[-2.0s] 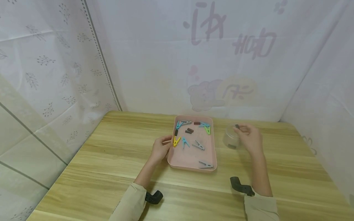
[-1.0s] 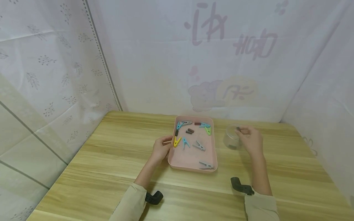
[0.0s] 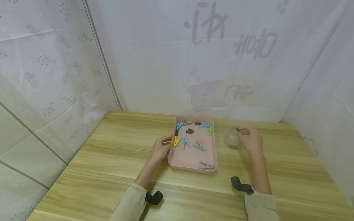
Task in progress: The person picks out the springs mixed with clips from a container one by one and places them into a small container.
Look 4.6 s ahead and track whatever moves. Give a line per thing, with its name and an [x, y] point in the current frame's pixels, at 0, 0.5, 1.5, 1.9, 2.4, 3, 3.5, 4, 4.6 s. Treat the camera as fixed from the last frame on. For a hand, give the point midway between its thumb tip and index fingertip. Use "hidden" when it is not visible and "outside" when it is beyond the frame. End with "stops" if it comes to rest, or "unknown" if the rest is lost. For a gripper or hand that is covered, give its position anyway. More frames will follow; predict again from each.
dark gray spring: [238, 130] [231, 140] stops
right hand: [244, 131] [246, 128] [244, 126] [243, 126] [240, 126] [235, 126] [228, 123] [223, 121] [216, 118]

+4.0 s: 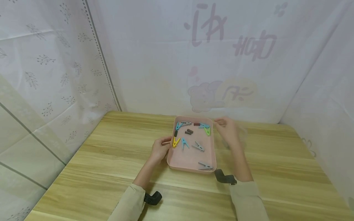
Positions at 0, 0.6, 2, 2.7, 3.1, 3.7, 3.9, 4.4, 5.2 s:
right hand: [222, 122] [215, 119] [206, 120] [204, 122] [203, 125] [202, 126] [202, 126] [201, 124] [200, 121]

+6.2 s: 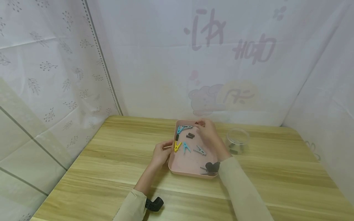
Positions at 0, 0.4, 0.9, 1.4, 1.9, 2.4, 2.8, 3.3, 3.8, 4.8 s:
dark red spring: [197, 123] [197, 123] [198, 123] [199, 123] [200, 122] [201, 123] [203, 123] [203, 124] [205, 125] [210, 128]
right hand: [202, 124] [203, 124] [204, 124] [204, 124] [206, 124] [207, 124] [208, 124] [210, 125] [211, 126] [216, 128]

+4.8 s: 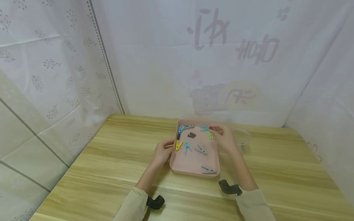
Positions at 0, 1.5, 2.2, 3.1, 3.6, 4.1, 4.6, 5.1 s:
dark red spring: [211, 128] [219, 131] [223, 130] [233, 129] [236, 129] [239, 130] stops
right hand: [217, 129] [225, 132] [230, 131] [239, 131] [243, 131] [245, 131] stops

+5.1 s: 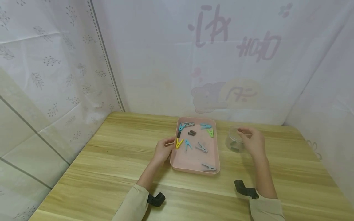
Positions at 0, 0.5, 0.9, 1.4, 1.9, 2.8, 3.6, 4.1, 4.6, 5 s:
dark red spring: [239, 130] [241, 140] stops
right hand: [245, 131] [246, 130] [246, 129] [245, 128] [242, 128] [239, 125] [228, 121] [223, 120] [217, 121] [212, 121]

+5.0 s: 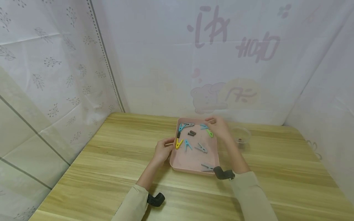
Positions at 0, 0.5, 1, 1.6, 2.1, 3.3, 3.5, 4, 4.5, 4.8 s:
right hand: [212, 121] [208, 122] [205, 123] [202, 127] [201, 130] [200, 134] [199, 134] [200, 133] stops

